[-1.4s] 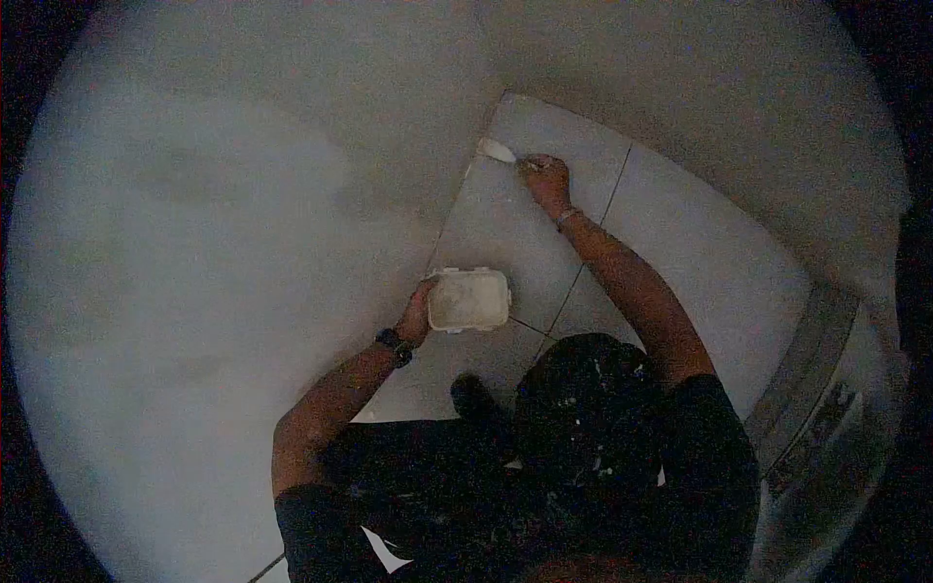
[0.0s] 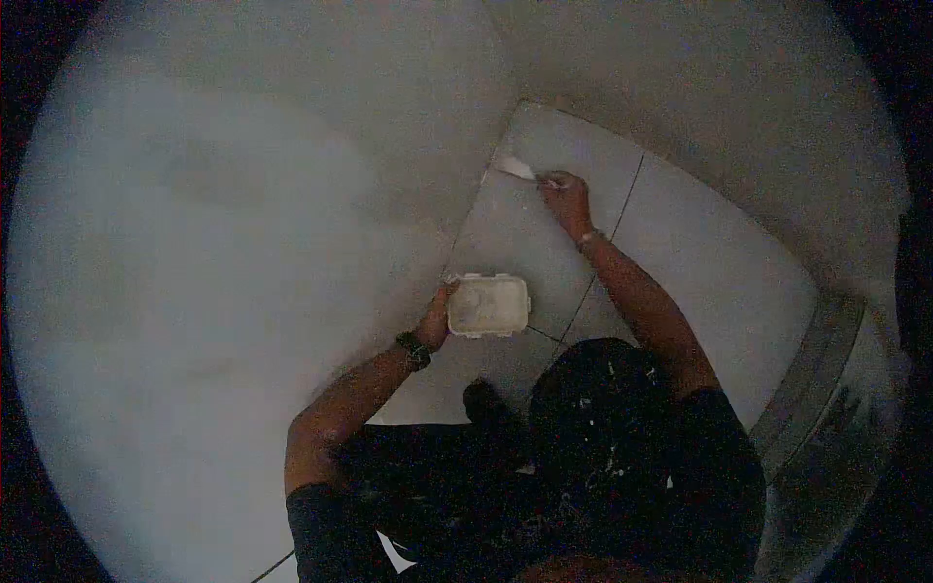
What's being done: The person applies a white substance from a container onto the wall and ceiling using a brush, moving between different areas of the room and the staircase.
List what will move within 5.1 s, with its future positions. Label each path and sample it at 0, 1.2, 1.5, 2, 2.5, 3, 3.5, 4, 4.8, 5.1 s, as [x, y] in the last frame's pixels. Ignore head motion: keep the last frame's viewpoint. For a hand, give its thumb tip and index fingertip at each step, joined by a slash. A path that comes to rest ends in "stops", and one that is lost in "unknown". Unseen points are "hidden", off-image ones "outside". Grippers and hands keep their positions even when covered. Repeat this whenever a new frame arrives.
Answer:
white plastic paint container: [488, 305] [551, 259] [545, 259] [533, 267] [515, 279] [511, 288] [515, 289] [512, 292] stops
paint-covered brush: [532, 176] [577, 299] [579, 273] [600, 270] [589, 222] [578, 120] [605, 113] [624, 118] [596, 116] [624, 121]
left hand: [452, 279]/[476, 283] [535, 286]/[526, 227] [533, 275]/[527, 234] [526, 282]/[512, 237] [474, 259]/[497, 257] [469, 261]/[493, 262] [461, 283]/[486, 260] [469, 254]/[496, 265] [453, 269]/[479, 264] [467, 264]/[493, 269]
right hand: [541, 180]/[543, 175] [599, 309]/[591, 299] [603, 283]/[602, 267] [621, 279]/[618, 273] [610, 236]/[605, 229] [589, 124]/[592, 119] [614, 117]/[615, 118] [636, 128]/[635, 125] [605, 123]/[612, 118] [640, 134]/[639, 128]

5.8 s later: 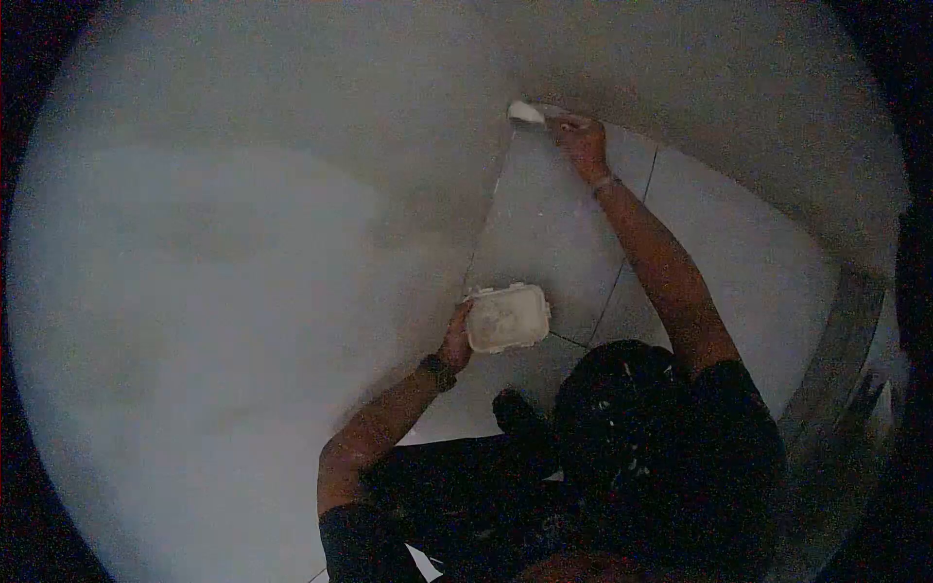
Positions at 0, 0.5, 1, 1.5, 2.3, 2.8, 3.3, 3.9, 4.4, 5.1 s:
white plastic paint container: [507, 318] [505, 316] [503, 314] [507, 319] [591, 238] [578, 230] [569, 236] [578, 258] stops
paint-covered brush: [541, 118] [529, 124] [543, 151] [554, 175] [632, 267] [625, 235] [627, 175] [593, 78] [601, 90] [612, 83]
right hand: [552, 128]/[554, 122] [550, 131]/[545, 126] [558, 161]/[555, 153] [581, 185]/[574, 181] [658, 275]/[641, 267] [640, 243]/[639, 234] [652, 183]/[646, 184] [603, 82]/[605, 88] [610, 93]/[617, 92] [626, 86]/[619, 86]

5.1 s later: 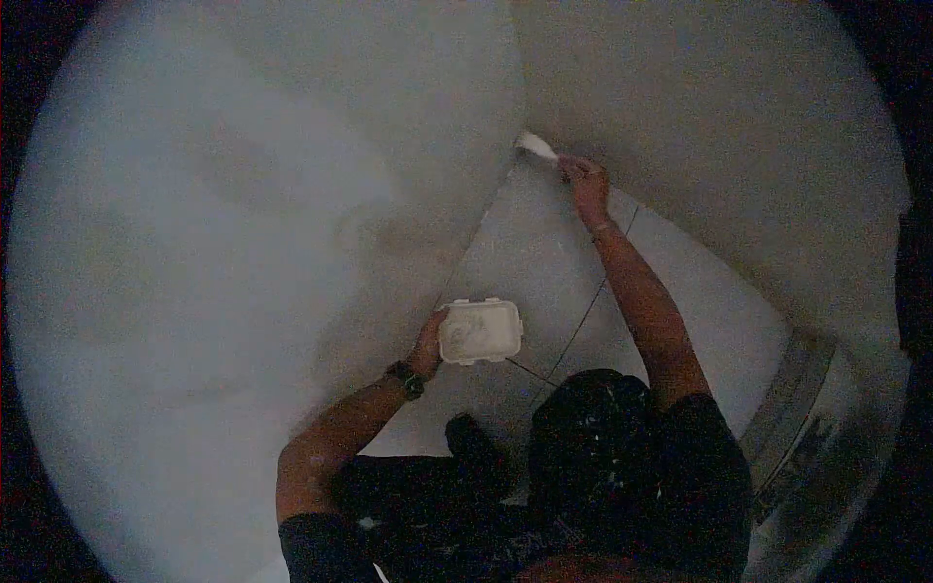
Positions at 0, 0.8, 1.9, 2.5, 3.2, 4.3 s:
white plastic paint container: [480, 331] [451, 343] [465, 351] [439, 334] [434, 338] [450, 343]
paint-covered brush: [553, 156] [485, 165] [637, 446] [613, 424] hidden [492, 326]
left hand: [442, 306]/[465, 307] [416, 300]/[451, 304] [423, 336]/[463, 327] [414, 331]/[436, 330] [411, 349]/[427, 332] [419, 351]/[432, 333]
right hand: [566, 161]/[559, 160] [510, 169]/[510, 164] [623, 458]/[636, 448] [610, 421]/[615, 424] [636, 354]/[639, 348] [514, 340]/[506, 324]

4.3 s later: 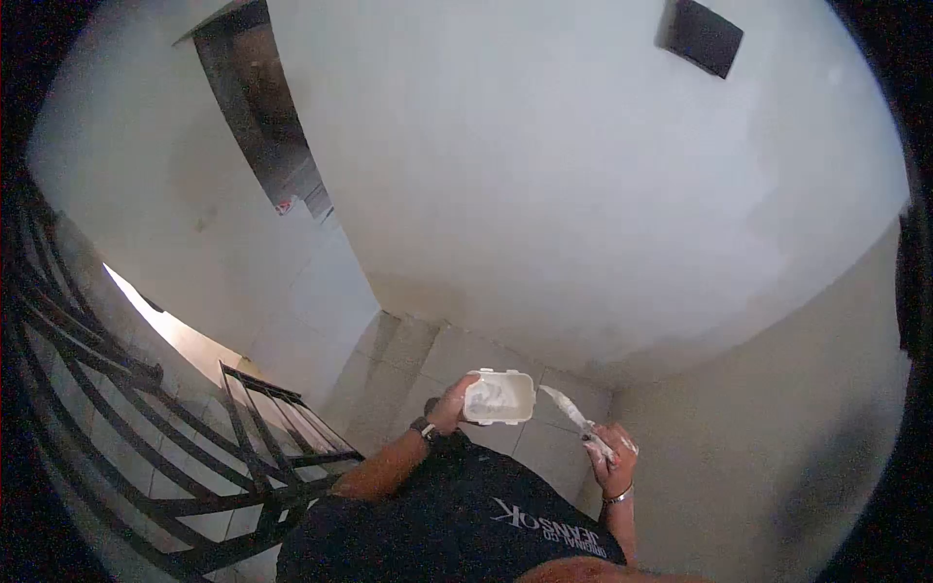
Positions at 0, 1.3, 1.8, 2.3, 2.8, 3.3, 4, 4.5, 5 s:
white plastic paint container: [499, 398] [486, 410] [502, 418] [495, 395] [487, 388] [496, 402] [494, 390] stops
paint-covered brush: [580, 421] [515, 431] [539, 435] [535, 396] [521, 404] [561, 408] [608, 332] [628, 321] [717, 250]
left hand: [476, 374]/[493, 376] [463, 390]/[476, 385] [477, 402]/[487, 395] [477, 380]/[484, 378] [471, 367]/[483, 372] [472, 385]/[489, 383] [474, 368]/[492, 371] stops
right hand: [580, 447]/[592, 430] [529, 452]/[520, 438] [554, 450]/[540, 443] [552, 402]/[547, 394] [537, 411]/[532, 408] [577, 424]/[569, 418] [606, 360]/[603, 341] [616, 357]/[619, 339] [709, 283]/[712, 263]

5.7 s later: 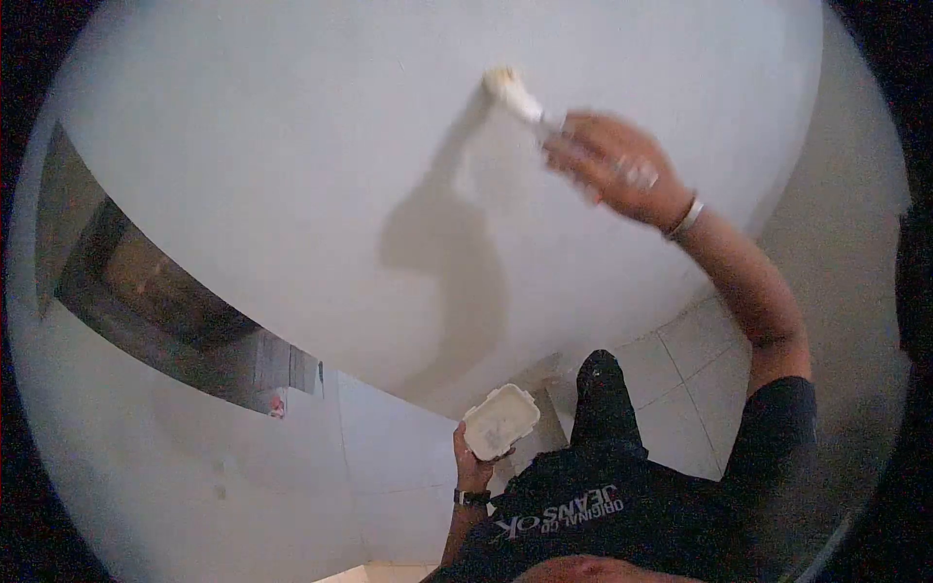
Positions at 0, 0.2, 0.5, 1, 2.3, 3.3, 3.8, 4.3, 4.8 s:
paint-covered brush: [544, 124] [523, 244] [536, 152] [529, 380] [551, 393] [540, 279] [528, 300] [540, 247] [547, 363]
right hand: [575, 167]/[548, 145] [546, 272]/[525, 259] [556, 188]/[536, 168] [557, 393]/[537, 391] [569, 381]/[561, 386] [558, 301]/[544, 290] [547, 318]/[530, 306] [554, 278]/[547, 265] [567, 373]/[557, 364]

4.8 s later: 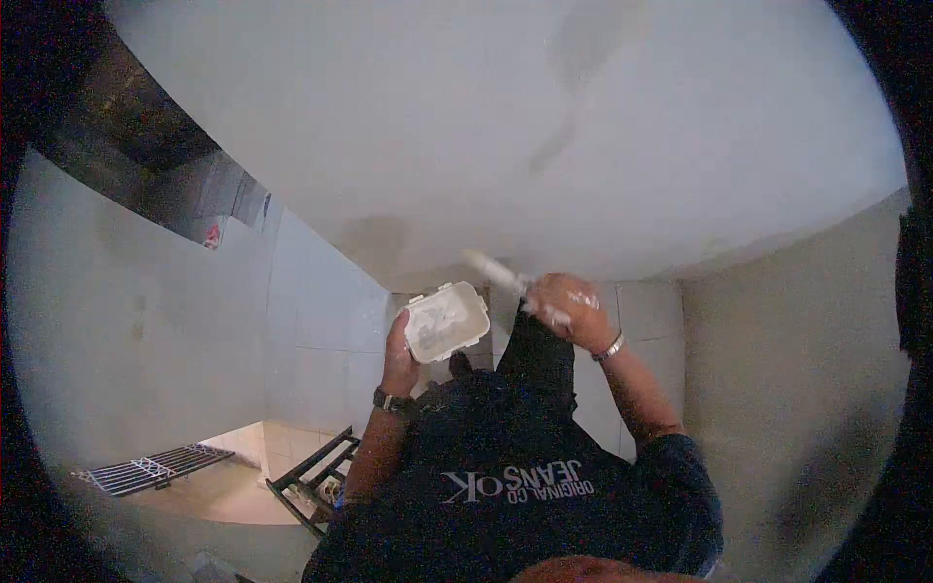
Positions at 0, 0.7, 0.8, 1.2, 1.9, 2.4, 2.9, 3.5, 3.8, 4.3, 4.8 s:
paint-covered brush: [522, 287] [482, 337] [490, 320] [554, 286] [617, 195] [604, 219] [675, 161] [682, 136] [598, 198] [500, 330] [487, 319]
left hand: [403, 311]/[423, 301] [414, 306]/[425, 302] [416, 307]/[430, 301] [415, 310]/[440, 301] [411, 307]/[437, 297] [414, 306]/[441, 296] [414, 305]/[440, 295] [414, 314]/[441, 303] [414, 310]/[442, 300] [411, 318]/[433, 308] [411, 305]/[429, 300]
right hand: [536, 308]/[532, 294] [505, 351]/[486, 341] [509, 337]/[500, 321] [577, 300]/[566, 301] [619, 227]/[618, 207] [606, 246]/[604, 226] [667, 199]/[676, 180] [674, 184]/[675, 155] [605, 230]/[602, 214] [522, 352]/[503, 337] [505, 330]/[485, 319]

